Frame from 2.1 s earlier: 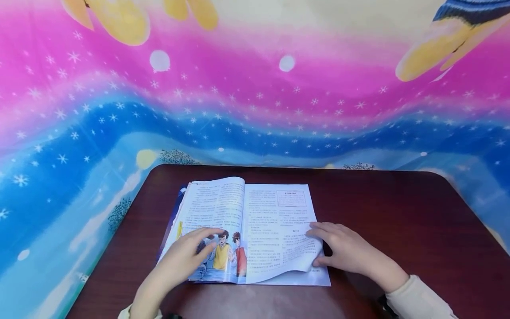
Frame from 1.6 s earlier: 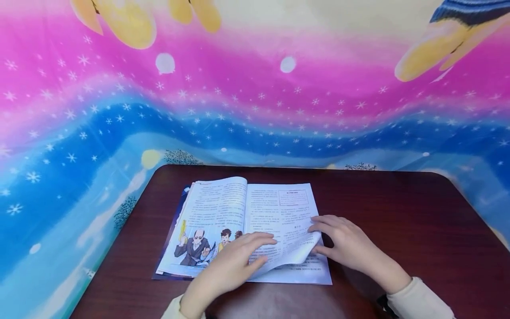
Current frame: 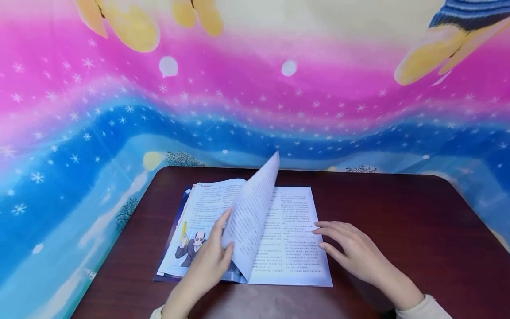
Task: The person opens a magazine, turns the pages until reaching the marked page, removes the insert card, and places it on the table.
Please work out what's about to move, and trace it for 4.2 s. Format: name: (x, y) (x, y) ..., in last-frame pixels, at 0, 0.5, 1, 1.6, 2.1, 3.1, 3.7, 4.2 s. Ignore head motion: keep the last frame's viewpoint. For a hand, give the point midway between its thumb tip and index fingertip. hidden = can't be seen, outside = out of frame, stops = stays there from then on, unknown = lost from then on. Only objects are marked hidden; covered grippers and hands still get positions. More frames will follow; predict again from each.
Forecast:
left hand: (234, 226) (191, 234) (175, 248) (176, 261) (175, 263) (175, 264) (187, 251) (230, 255)
right hand: (320, 240) (324, 247) (326, 253) (329, 262) (324, 261) (320, 263) (317, 253) (314, 248)

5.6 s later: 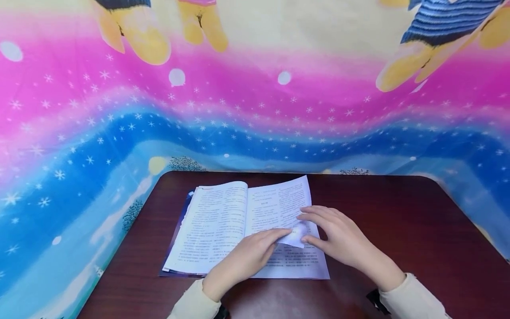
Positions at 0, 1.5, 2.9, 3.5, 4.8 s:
left hand: (288, 238) (201, 230) (184, 251) (184, 255) (221, 239)
right hand: (303, 231) (321, 249) (322, 258) (320, 255) (315, 235)

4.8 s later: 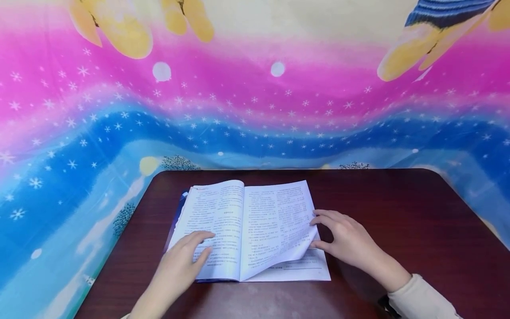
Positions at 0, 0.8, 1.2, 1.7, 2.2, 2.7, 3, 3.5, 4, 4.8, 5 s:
left hand: (215, 243) (303, 247) (293, 236) (259, 224) (208, 225) (184, 235) (177, 242) (175, 256) (176, 260) stops
right hand: (315, 236) (308, 230) (304, 225) (311, 225) (318, 235) (321, 241) (324, 248) (325, 255) (324, 259) (319, 253) (317, 249)

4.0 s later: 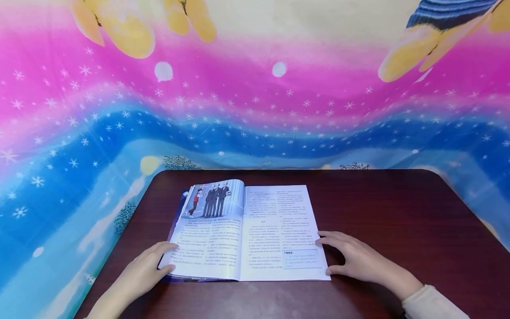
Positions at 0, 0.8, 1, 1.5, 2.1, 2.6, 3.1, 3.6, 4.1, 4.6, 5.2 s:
left hand: (177, 259) (177, 261) (177, 261) (189, 254) (237, 249) (275, 247) (295, 243) (286, 235) (256, 222) (222, 226) (191, 237)
right hand: (324, 258) (320, 253) (318, 249) (315, 241) (313, 236) (311, 234) (305, 230) (306, 226) (312, 229) (323, 238) (331, 250)

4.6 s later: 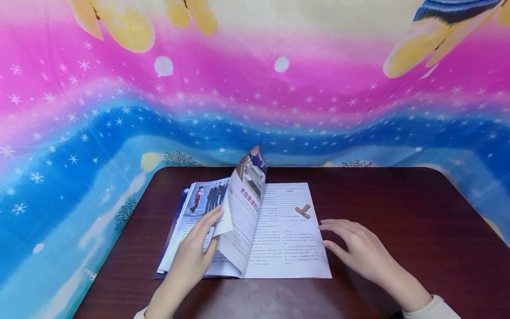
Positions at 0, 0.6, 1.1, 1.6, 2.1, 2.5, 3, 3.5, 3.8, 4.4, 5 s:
left hand: (223, 224) (192, 235) (182, 250) (180, 261) (178, 261) (177, 261) (178, 262) (179, 261) (178, 260) (212, 257) (266, 249)
right hand: (325, 236) (333, 249) (333, 254) (329, 260) (325, 261) (323, 260) (321, 255) (318, 249) (316, 243) (313, 236) (305, 232)

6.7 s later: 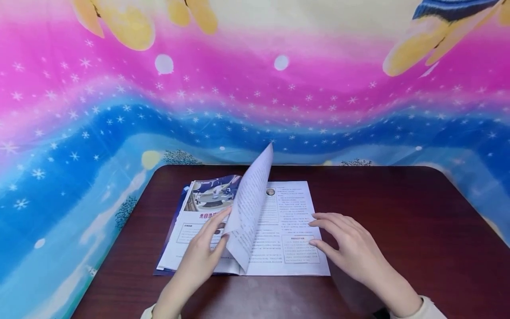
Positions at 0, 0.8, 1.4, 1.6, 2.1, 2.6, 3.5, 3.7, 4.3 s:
left hand: (232, 223) (192, 233) (180, 241) (180, 245) (178, 252) (178, 254) (178, 254) (180, 250) (219, 249)
right hand: (312, 235) (323, 239) (322, 245) (323, 247) (323, 251) (324, 253) (318, 248) (316, 244) (312, 233)

